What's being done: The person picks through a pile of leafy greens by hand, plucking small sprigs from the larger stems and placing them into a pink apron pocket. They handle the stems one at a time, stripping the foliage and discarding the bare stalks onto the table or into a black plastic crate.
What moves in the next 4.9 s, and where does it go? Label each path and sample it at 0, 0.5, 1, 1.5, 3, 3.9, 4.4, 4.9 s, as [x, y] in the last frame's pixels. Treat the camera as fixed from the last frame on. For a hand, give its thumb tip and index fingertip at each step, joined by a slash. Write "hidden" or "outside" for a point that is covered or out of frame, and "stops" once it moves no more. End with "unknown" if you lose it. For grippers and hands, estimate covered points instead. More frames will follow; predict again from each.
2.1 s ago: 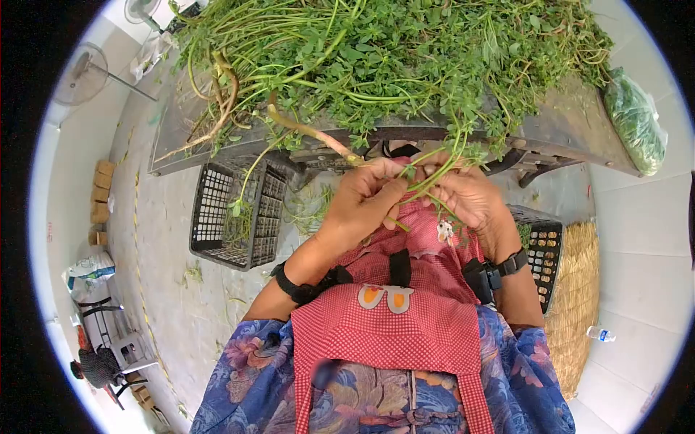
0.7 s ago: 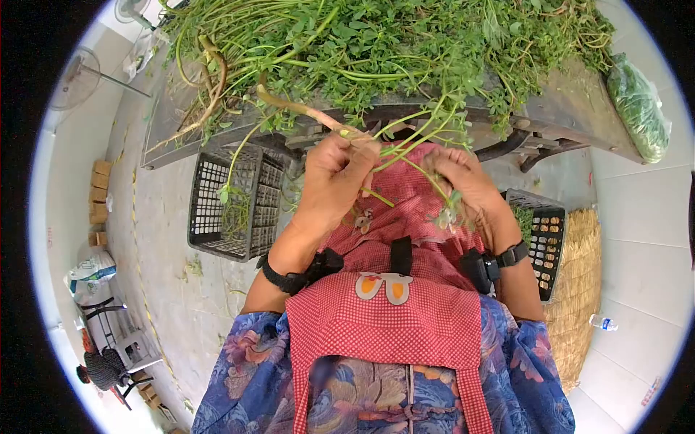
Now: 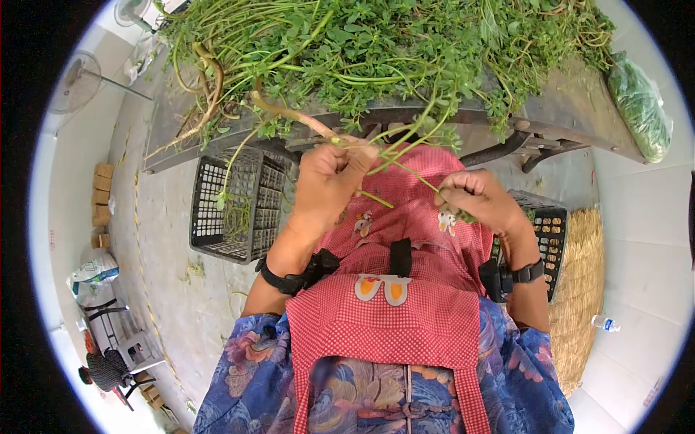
branching green stem: [391, 159] [393, 164] [398, 172] [399, 169] [391, 165] [395, 177] stops
handful of leafy sprigs: [460, 212] [505, 174] [493, 182] [492, 163] [464, 162] [466, 156] stops
left hand: [372, 148]/[371, 156] [372, 154]/[374, 164] [388, 165]/[392, 168] [388, 164]/[388, 171] [382, 155]/[388, 165] [390, 160]/[399, 179] [394, 166]/[404, 182] [384, 166]/[393, 186]
right hand: [445, 194]/[437, 201] [507, 138]/[497, 131] [477, 146]/[465, 137] [462, 152]/[462, 132] [443, 155]/[442, 142] [437, 153]/[427, 134] [437, 162]/[428, 148] [475, 124]/[465, 138]

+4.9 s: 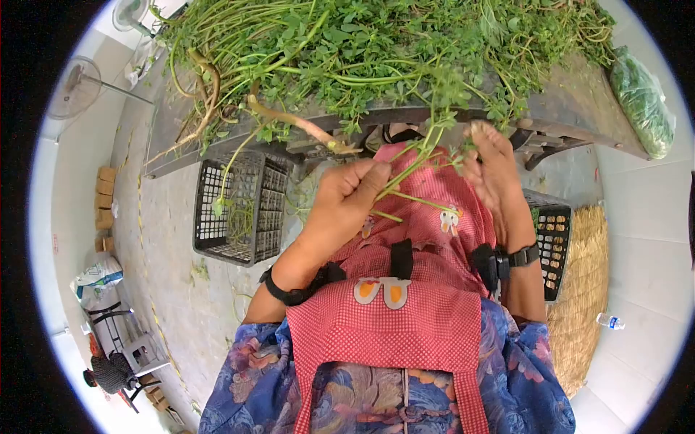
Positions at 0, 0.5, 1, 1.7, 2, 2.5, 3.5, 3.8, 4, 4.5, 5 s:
branching green stem: [395, 182] [388, 174] [400, 180] [396, 182] [396, 180] [389, 173] [391, 180] [399, 185] [402, 186] [402, 189] [406, 202]
handful of leafy sprigs: [469, 152] [472, 149] [470, 138] [460, 148] [456, 152] [468, 179] [461, 179] [484, 145] [483, 173] [464, 163] [445, 190]
left hand: [385, 168]/[394, 188] [373, 159]/[386, 188] [392, 162]/[400, 187] [396, 164]/[403, 188] [397, 161]/[405, 183] [379, 157]/[389, 172] [382, 167]/[378, 184] [392, 176]/[385, 197] [391, 174]/[393, 196] [389, 176]/[389, 200] [403, 185]/[409, 194]
right hand: [477, 123]/[467, 138] [452, 145]/[441, 138] [461, 126]/[458, 123] [438, 154]/[418, 134] [433, 148]/[425, 143] [463, 157]/[451, 156] [455, 153]/[445, 148] [467, 133]/[460, 134] [482, 139]/[470, 136] [462, 136]/[453, 135] [433, 162]/[424, 160]

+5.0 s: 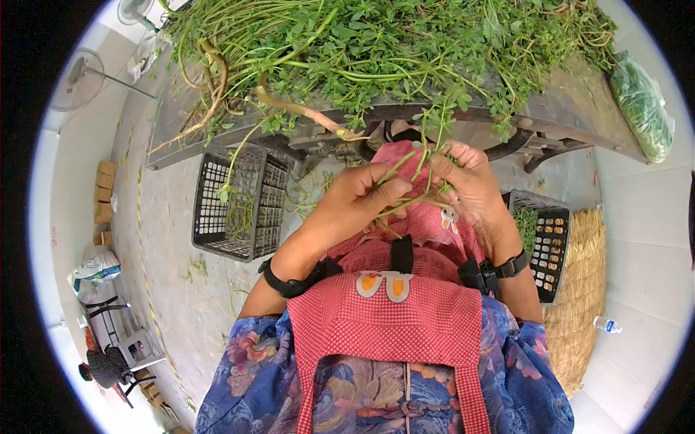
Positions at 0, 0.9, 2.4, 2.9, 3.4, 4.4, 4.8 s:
branching green stem: [408, 195] [393, 186] [374, 179] [380, 184] hidden hidden hidden
handful of leafy sprigs: [446, 184] hidden [441, 194] [420, 190] hidden hidden hidden
left hand: [406, 178]/[411, 187] [396, 194]/[391, 200] [370, 164]/[386, 156] [374, 174]/[394, 145] [246, 181]/[242, 182] [120, 108]/[135, 94] [269, 61]/[268, 51]
right hand: [435, 157]/[426, 155] [426, 182]/[413, 159] [429, 162]/[418, 157] [397, 176]/[388, 175] [543, 186]/[539, 191] [564, 147]/[557, 142] [550, 136]/[542, 132]

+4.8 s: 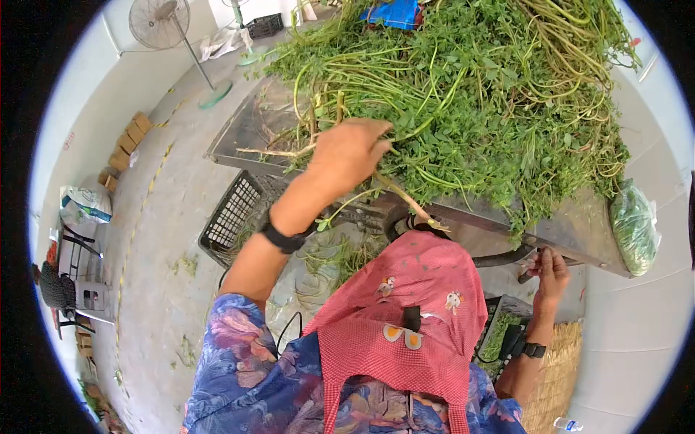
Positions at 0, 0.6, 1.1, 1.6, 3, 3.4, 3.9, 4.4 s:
large leafy plant with thick brown root: [339, 117] [338, 128] [323, 111] [322, 98] [347, 130] stops
left hand: [386, 142]/[386, 132] [391, 156]/[391, 147] [310, 135]/[307, 122] [312, 111]/[311, 105] [337, 150]/[331, 139] [340, 146]/[336, 133] stops
right hand: [546, 251]/[541, 248] [498, 235]/[492, 230] [493, 240]/[487, 236] [492, 219]/[486, 209] [385, 155]/[389, 154] [380, 150]/[379, 151] [390, 142]/[392, 142] [396, 156]/[396, 151]

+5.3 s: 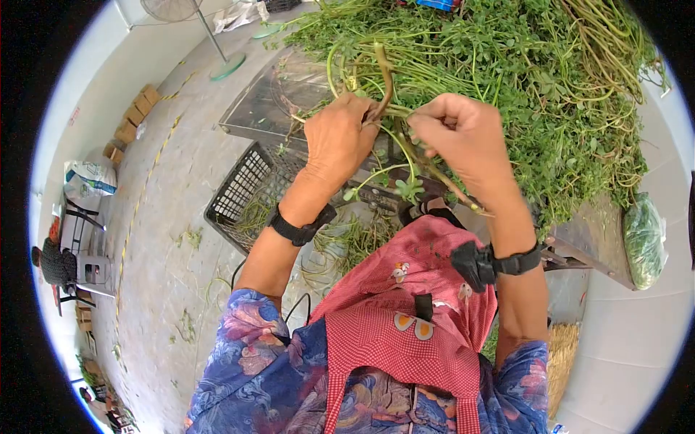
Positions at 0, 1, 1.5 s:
large leafy plant with thick brown root: [383, 106] [378, 108] [361, 109]
small leafy sprig: [408, 189] [407, 168] [507, 131]
right hand: [420, 121]/[417, 125] [417, 142]/[409, 149] [519, 115]/[513, 116]

